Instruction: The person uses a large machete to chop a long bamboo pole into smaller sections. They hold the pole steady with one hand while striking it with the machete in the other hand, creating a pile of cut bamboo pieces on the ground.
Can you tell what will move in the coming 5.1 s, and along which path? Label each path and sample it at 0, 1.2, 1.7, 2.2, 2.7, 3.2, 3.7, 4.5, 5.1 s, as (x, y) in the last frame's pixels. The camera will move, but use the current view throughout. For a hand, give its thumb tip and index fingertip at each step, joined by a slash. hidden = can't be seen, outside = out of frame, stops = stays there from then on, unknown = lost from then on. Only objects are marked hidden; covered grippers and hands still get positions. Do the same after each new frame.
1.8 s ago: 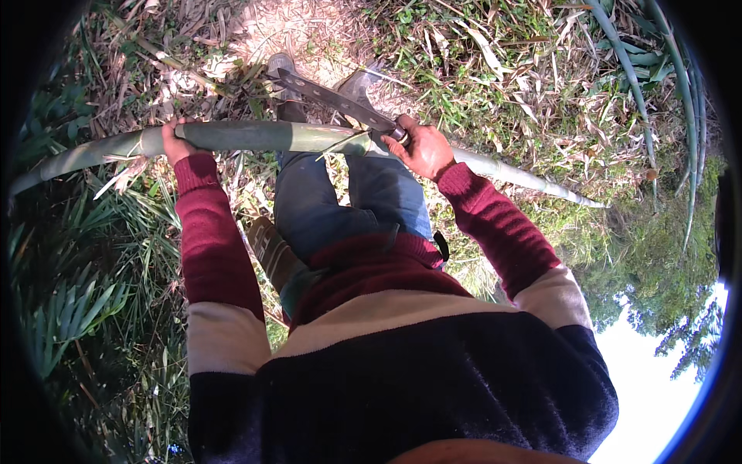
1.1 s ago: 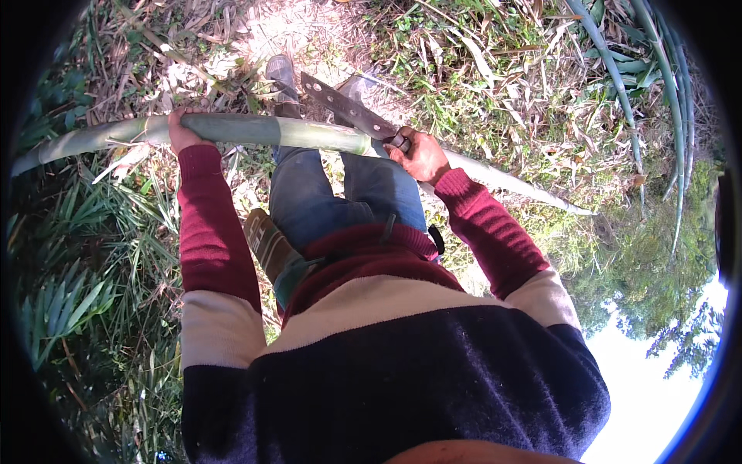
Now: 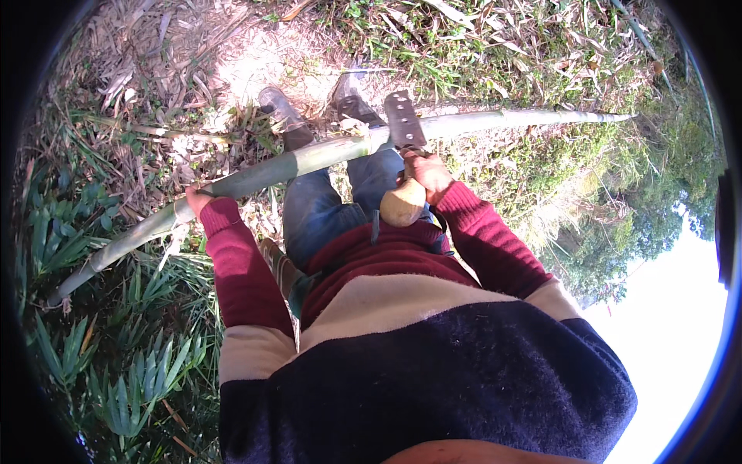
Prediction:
long green bamboo pole: (354, 146) (345, 147) (351, 142) (341, 145) (338, 146) (330, 167) (310, 158) (302, 155) (306, 150)
machete with wooden handle: (409, 139) (386, 151) (438, 144) (386, 154) (391, 162) (402, 170) (428, 164) (377, 183) (454, 170)
left hand: (194, 186)/(205, 187) (188, 186)/(203, 179) (189, 179)/(201, 172) (191, 182)/(204, 177) (194, 179)/(207, 175) (195, 204)/(200, 201) (177, 206)/(186, 202) (180, 202)/(186, 196) (182, 193)/(190, 186)
right hand: (412, 153)/(410, 153) (386, 164)/(385, 168) (415, 148)/(411, 156) (379, 172)/(377, 173) (388, 183)/(386, 180) (400, 193)/(402, 186) (399, 184)/(401, 181) (373, 210)/(376, 206) (425, 181)/(426, 181)

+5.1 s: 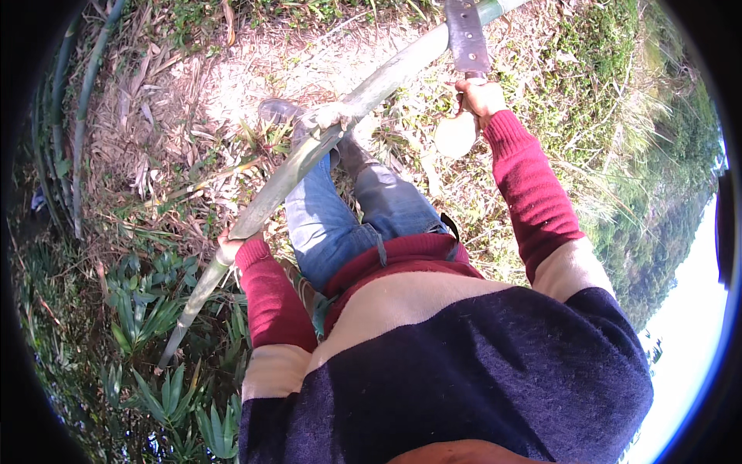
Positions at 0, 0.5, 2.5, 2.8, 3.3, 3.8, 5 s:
long green bamboo pole: (325, 135) (338, 146) (316, 130) (312, 127) (317, 124) (306, 122) (295, 114)
machete with wooden handle: (472, 63) (415, 101) (370, 121) (405, 88) (399, 103) (408, 82) (344, 123)
left hand: (221, 229)/(228, 219) (239, 238)/(242, 231) (214, 229)/(219, 217) (214, 225)/(222, 215) (216, 225)/(218, 216) (210, 229)/(213, 221) (197, 216)/(200, 210)
right hand: (446, 93)/(449, 94) (422, 127)/(430, 117) (388, 134)/(395, 128) (409, 109)/(410, 109) (408, 131)/(417, 121) (386, 122)/(389, 123) (350, 121)/(352, 127)

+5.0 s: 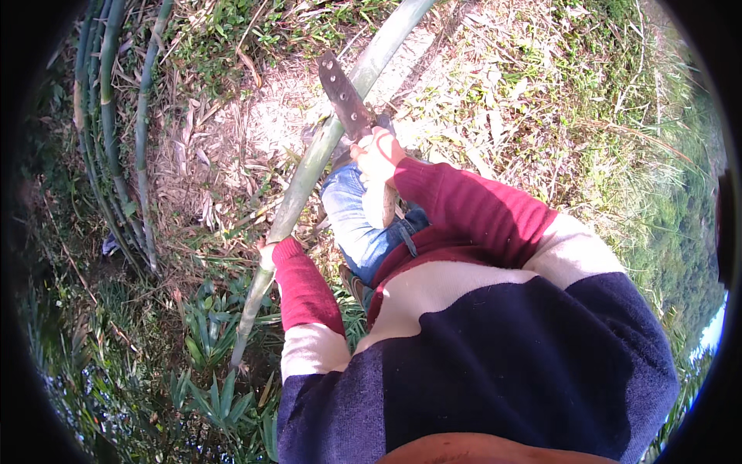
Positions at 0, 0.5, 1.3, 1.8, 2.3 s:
long green bamboo pole: (332, 131) (335, 123) (339, 123) (332, 134) (348, 123)
machete with wooden handle: (358, 125) (380, 89) (420, 49) (354, 120) (375, 88)
right hand: (362, 122)/(368, 128) (380, 108)/(385, 116) (382, 90)/(384, 98) (360, 129)/(366, 136) (376, 107)/(380, 109)

